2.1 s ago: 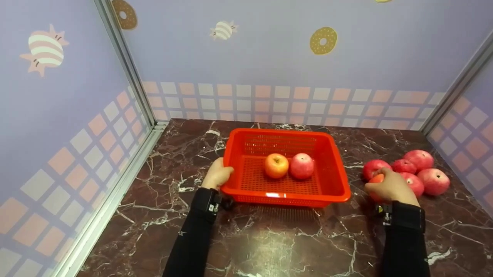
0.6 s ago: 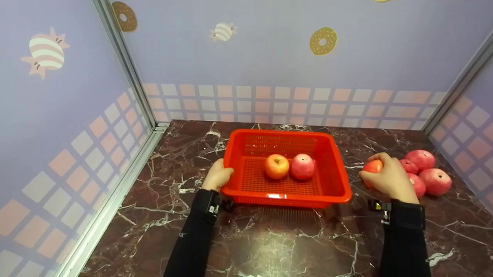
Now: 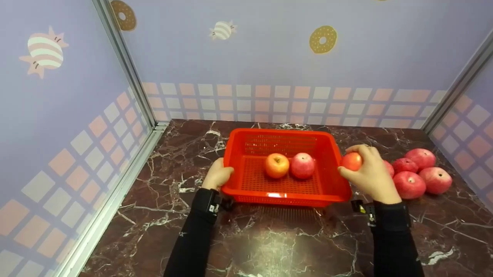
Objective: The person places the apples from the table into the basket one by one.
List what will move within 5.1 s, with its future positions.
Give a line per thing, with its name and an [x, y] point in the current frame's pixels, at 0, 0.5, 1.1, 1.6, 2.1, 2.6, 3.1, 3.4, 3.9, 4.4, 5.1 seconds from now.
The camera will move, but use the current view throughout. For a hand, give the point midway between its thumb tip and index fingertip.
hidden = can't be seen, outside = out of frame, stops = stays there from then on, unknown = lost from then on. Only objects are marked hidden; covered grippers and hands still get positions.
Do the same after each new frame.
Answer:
orange-red apple: [354, 165] [324, 173] [313, 178] [311, 182] [310, 183] [309, 183] [308, 183] [309, 183] stops
right hand: [342, 158] [313, 168] [305, 175] [301, 178] [300, 181] [302, 180] [300, 178] [301, 176] [301, 171] [305, 167] [321, 158]

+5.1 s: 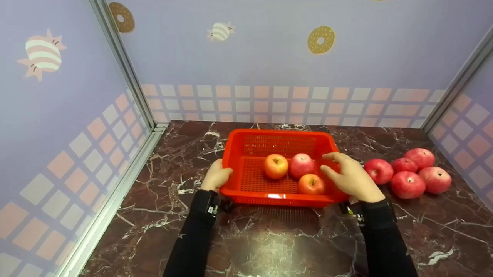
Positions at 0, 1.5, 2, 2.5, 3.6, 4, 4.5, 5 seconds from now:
right hand: [320, 159] [397, 159] [398, 167] [395, 174] [396, 180] [397, 180] [398, 177] [400, 171]

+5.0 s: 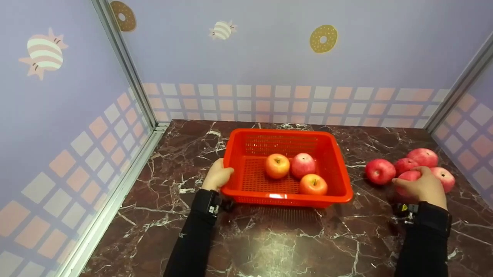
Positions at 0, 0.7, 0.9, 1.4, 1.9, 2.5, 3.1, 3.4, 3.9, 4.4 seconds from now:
red apple: [410, 182] [408, 175] [407, 173] [398, 166] [382, 161] [359, 145] [320, 131] [296, 131] [265, 137] [249, 155]
right hand: [402, 171] [399, 164] [398, 162] [386, 156] [372, 151] [350, 137] [308, 126] [286, 128] [255, 135] [241, 155]

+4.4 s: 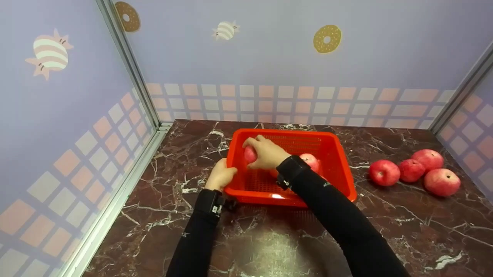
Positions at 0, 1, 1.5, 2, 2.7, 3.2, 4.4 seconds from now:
red apple: [252, 155] [253, 167] stops
right hand: [244, 155] [247, 168] [245, 166] [244, 165] [242, 158] [245, 151] [292, 118]

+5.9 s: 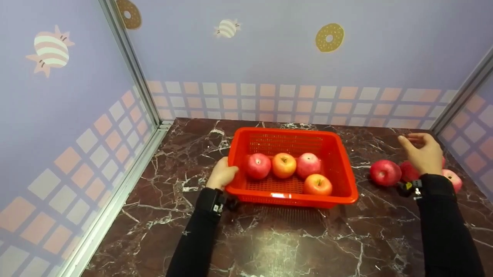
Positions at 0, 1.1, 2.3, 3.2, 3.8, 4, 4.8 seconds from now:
large pale pink apple: [451, 181] [439, 181] [441, 183] [444, 182] [446, 182] [448, 180] [448, 169]
right hand: [402, 134] [432, 166] [438, 170] [440, 171] [443, 171] [445, 169] [444, 158]

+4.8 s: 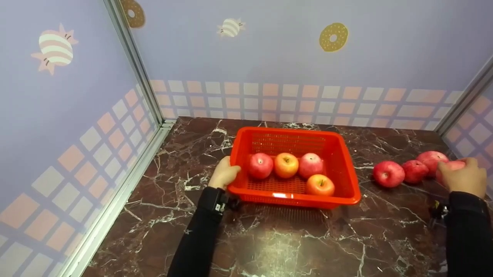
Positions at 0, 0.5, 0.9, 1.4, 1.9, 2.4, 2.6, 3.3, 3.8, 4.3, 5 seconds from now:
large pale pink apple: [452, 171] [445, 161] [427, 152] [396, 148] [383, 144] [368, 142] [362, 142] [308, 167] [292, 179] [291, 182] [289, 186]
right hand: [448, 160] [439, 150] [419, 139] [390, 134] [376, 128] [361, 127] [354, 129] [297, 156] [280, 174] stops

